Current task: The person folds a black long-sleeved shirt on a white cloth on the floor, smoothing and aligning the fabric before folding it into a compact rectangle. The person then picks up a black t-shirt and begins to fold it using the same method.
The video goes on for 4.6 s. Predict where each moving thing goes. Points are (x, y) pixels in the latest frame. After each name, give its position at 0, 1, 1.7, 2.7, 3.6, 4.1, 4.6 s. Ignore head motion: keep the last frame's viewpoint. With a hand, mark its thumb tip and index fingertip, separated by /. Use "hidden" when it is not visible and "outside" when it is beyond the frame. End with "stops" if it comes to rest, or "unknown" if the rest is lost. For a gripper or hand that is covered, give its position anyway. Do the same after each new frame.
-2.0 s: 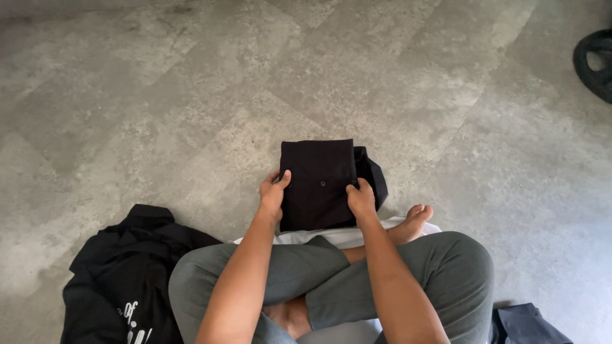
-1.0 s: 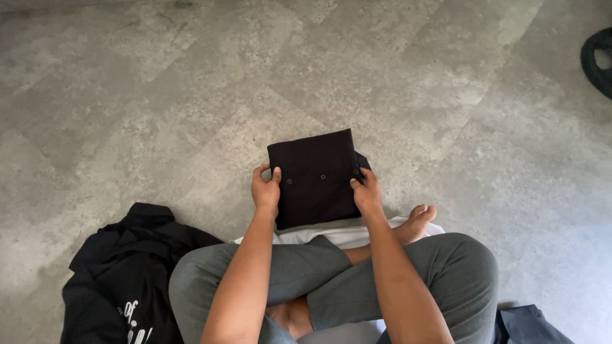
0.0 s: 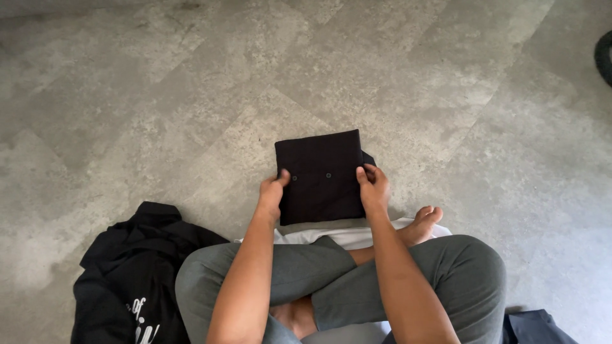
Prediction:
left hand: (288, 169)/(285, 176) (300, 177)/(271, 169) (300, 183)/(271, 166) (334, 185)/(318, 157) (368, 164)/(346, 137) (330, 186)/(317, 153) (298, 226)/(300, 174)
right hand: (358, 168)/(364, 166) (359, 172)/(363, 160) (311, 197)/(319, 173) (314, 201)/(323, 166) (310, 192)/(324, 168) (312, 200)/(325, 166) (311, 195)/(324, 166)

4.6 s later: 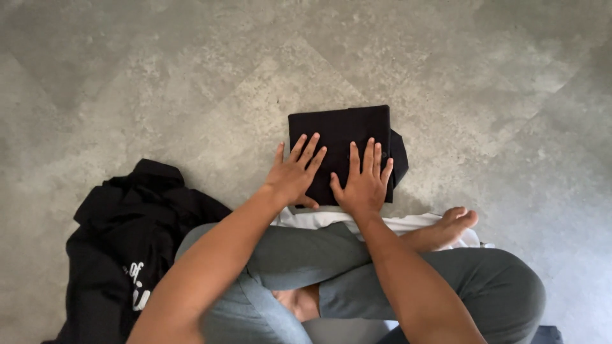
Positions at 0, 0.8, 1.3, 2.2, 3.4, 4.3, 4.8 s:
left hand: (315, 208)/(324, 149) (304, 193)/(308, 144) (309, 206)/(311, 145) (306, 208)/(327, 149) (330, 217)/(339, 174) (330, 197)/(343, 165) (329, 175)/(335, 166)
right hand: (334, 175)/(353, 143) (334, 173)/(357, 142) (334, 173)/(358, 142) (325, 191)/(358, 140) (385, 181)/(419, 173) (346, 187)/(340, 182) (388, 183)/(389, 159)

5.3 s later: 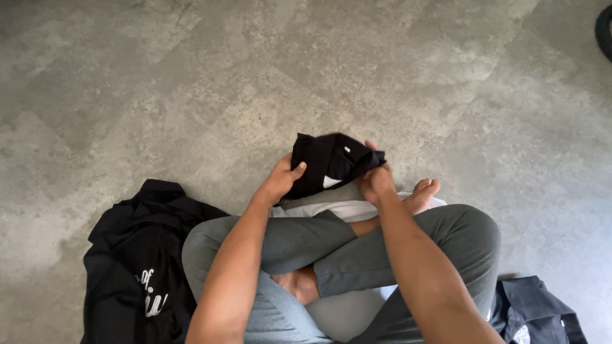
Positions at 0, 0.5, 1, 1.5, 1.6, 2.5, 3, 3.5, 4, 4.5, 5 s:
black collared shirt with chest patches: (330, 164) (319, 161) (322, 164) (317, 160) (317, 158) (317, 160) (318, 161) (317, 160) (315, 160) (314, 161) (315, 153)
left hand: (306, 158)/(307, 152) (287, 149)/(289, 146) (288, 148)/(288, 144) (280, 159)/(264, 149) (283, 162)/(268, 151) (269, 146)/(273, 140) (280, 146)/(279, 146) (274, 145)/(272, 146) (278, 138)/(277, 140) (268, 141)/(270, 143) (301, 125)/(292, 113)
right hand: (362, 177)/(367, 145) (348, 168)/(350, 148) (348, 149)/(351, 147) (354, 158)/(361, 153) (355, 158)/(361, 153) (353, 140)/(356, 139) (354, 140)/(352, 144) (357, 135)/(353, 135) (356, 140)/(351, 139) (354, 139)/(354, 138) (344, 129)/(344, 116)

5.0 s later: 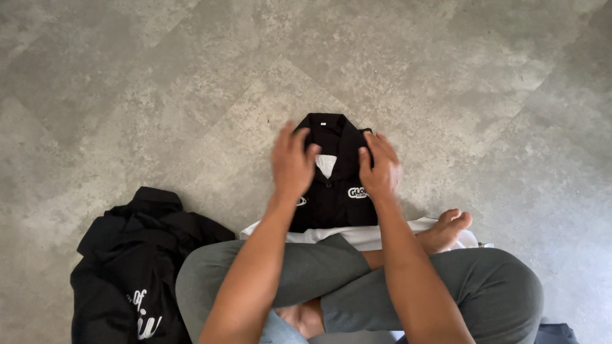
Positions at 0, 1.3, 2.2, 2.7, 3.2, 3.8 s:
black collared shirt with chest patches: (330, 180) (329, 184) (336, 195) (390, 181) outside outside
left hand: (315, 146)/(305, 130) (294, 179)/(285, 185) (297, 189)/(297, 179) (342, 174)/(338, 157) (572, 256)/(589, 194) outside
right hand: (365, 149)/(366, 134) (362, 184)/(382, 177) (365, 195)/(374, 176) (424, 175)/(427, 156) outside outside

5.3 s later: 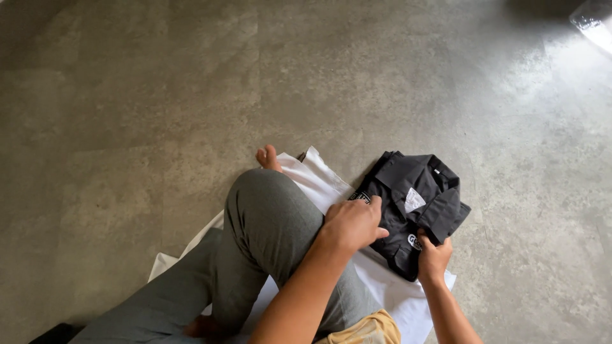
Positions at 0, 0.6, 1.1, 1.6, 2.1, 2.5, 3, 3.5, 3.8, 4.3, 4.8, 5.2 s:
left hand: (386, 230)/(372, 204) (396, 232)/(384, 206) (238, 295)/(241, 225) outside outside outside outside outside outside outside outside outside
right hand: (419, 232)/(428, 230) (445, 240)/(472, 236) (236, 182)/(239, 172) outside outside outside outside outside outside outside outside outside

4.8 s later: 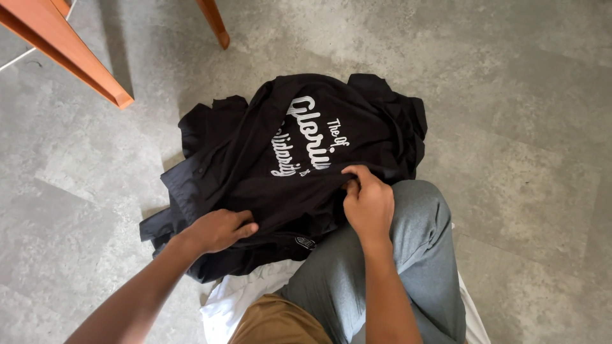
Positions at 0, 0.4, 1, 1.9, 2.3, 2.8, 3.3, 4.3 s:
black shirt with white script lettering: (292, 162) (290, 164) (293, 166) (456, 153) outside outside outside outside
left hand: (260, 223)/(249, 226) (242, 229)/(239, 215) (231, 217)/(224, 212) (371, 154)/(360, 151) (496, 170)/(485, 157) (571, 249)/(565, 236) (492, 251)/(516, 240) (497, 275)/(516, 267)
right hand: (355, 182)/(343, 171) (320, 209)/(335, 157) (397, 153)/(395, 140) (543, 212)/(525, 199) outside outside outside outside

